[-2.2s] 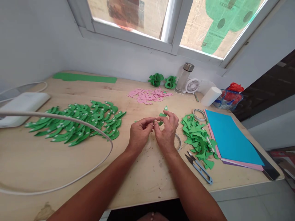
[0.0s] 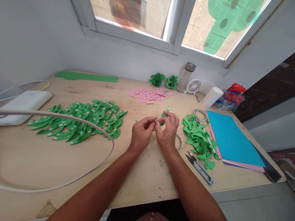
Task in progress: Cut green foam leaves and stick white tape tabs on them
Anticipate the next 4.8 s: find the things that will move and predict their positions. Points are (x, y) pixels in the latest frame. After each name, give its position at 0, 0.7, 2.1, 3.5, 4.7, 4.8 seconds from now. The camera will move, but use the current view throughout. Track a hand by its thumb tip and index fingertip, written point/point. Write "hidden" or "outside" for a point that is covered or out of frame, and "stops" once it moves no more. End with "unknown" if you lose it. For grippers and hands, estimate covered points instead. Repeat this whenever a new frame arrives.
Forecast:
left hand: (156, 124)/(158, 119) (154, 121)/(150, 112) (156, 122)/(152, 114) (156, 121)/(151, 116) (159, 124)/(158, 118) (159, 123)/(157, 118)
right hand: (158, 122)/(158, 123) (157, 121)/(157, 123) (157, 122)/(156, 124) (161, 119)/(162, 115) (159, 118)/(158, 122) (159, 118)/(158, 122)

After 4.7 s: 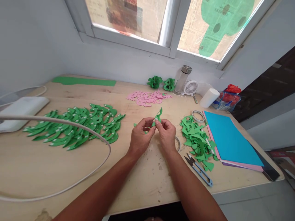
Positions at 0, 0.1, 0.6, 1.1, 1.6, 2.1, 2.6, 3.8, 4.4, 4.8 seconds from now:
green foam leaf cutout: (158, 117) (157, 118) (157, 120) (152, 123) (145, 120) (157, 136) (165, 150) (166, 151) (166, 150) (166, 145)
left hand: (157, 126)/(156, 121) (157, 125)/(155, 121) (151, 122)/(151, 117) (155, 124)/(155, 122) (152, 121)/(149, 123) (164, 133)/(160, 136) (173, 150)/(166, 151) (174, 151)/(167, 152) (175, 149)/(169, 151) (173, 146)/(170, 148)
right hand: (157, 121)/(156, 124) (157, 121)/(155, 124) (152, 124)/(152, 130) (147, 131)/(153, 138) (148, 129)/(151, 136) (182, 112)/(178, 112) (197, 154)/(193, 152) (193, 157)/(192, 158) (179, 151)/(179, 153) (174, 146)/(173, 142)

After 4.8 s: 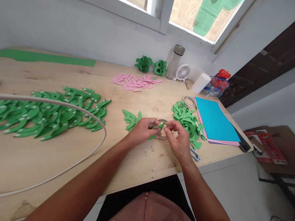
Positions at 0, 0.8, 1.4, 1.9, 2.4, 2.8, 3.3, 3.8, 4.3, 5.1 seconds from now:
left hand: (166, 130)/(162, 131) (163, 130)/(162, 133) (161, 130)/(163, 133) (158, 130)/(161, 133) (161, 127)/(160, 131) (161, 128)/(160, 132) (162, 128)/(161, 132) (162, 129)/(160, 131) (164, 130)/(160, 130) (162, 125)/(158, 129)
right hand: (166, 129)/(165, 126) (165, 129)/(165, 121) (164, 129)/(163, 121) (164, 128)/(162, 121) (165, 127)/(162, 125) (161, 126)/(162, 128) (162, 125)/(162, 128) (162, 126)/(163, 128) (163, 125)/(165, 128) (184, 138)/(181, 138)

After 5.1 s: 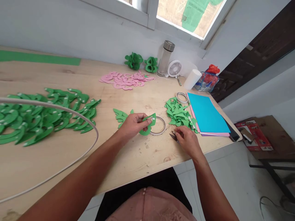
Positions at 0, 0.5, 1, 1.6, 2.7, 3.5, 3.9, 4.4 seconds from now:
green foam leaf cutout: (148, 124) (149, 124) (148, 123) (144, 119) (134, 106) (136, 100) (141, 102) (142, 104)
left hand: (154, 121)/(150, 125) (154, 122)/(150, 126) (154, 121)/(150, 125) (150, 116)/(147, 121) (137, 107)/(136, 105) (142, 110)/(139, 111) (140, 110)/(140, 112) (139, 112)/(140, 113)
right hand: (177, 133)/(174, 133) (177, 133)/(174, 133) (178, 132)/(176, 135) (178, 131)/(177, 131) (141, 109)/(142, 110) (143, 108)/(145, 110) stops

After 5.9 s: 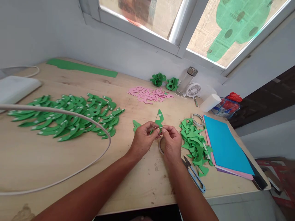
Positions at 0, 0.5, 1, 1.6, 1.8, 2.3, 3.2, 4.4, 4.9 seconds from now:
green foam leaf cutout: (159, 122) (159, 121) (158, 122) (158, 121) (158, 122) (158, 121) (162, 122) (159, 127) (156, 127)
left hand: (162, 130)/(159, 129) (162, 130)/(159, 131) (163, 130)/(160, 132) (162, 130)/(160, 133) (162, 130)/(159, 133) (161, 131)/(158, 133) (164, 132)/(162, 133) (160, 128)/(157, 129) (158, 125)/(154, 130)
right hand: (163, 129)/(163, 130) (163, 129)/(164, 130) (163, 129)/(163, 130) (163, 129)/(163, 130) (162, 130)/(161, 130) (164, 133)/(161, 130) (165, 130)/(165, 132) (165, 129)/(159, 134) (158, 132)/(156, 136)

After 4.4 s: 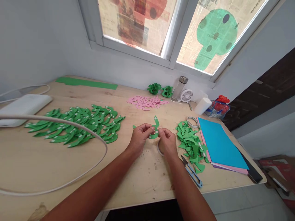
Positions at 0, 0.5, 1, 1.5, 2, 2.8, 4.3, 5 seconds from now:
green foam leaf cutout: (155, 128) (152, 128) (147, 131) (144, 126) (133, 121) hidden hidden hidden
blue thread snips: (192, 172) (192, 172) (192, 172) (192, 172) (192, 172) (192, 172) (192, 172) (188, 166)
thin white tape roll: (162, 147) (162, 147) (162, 147) (162, 147) (162, 147) (162, 147) (162, 147) (169, 145)
left hand: (156, 128)/(154, 130) (154, 126)/(151, 130) (151, 122)/(147, 130) (146, 119)/(143, 125) (136, 118)/(131, 123) (109, 133)/(110, 131) (141, 147)/(141, 140) (173, 158)/(174, 155)
right hand: (160, 130)/(156, 134) (154, 133)/(154, 137) (153, 134)/(152, 138) (154, 135)/(151, 139) (158, 135)/(156, 138) (159, 135)/(157, 138) (192, 175)/(191, 170) (190, 171)/(189, 166)

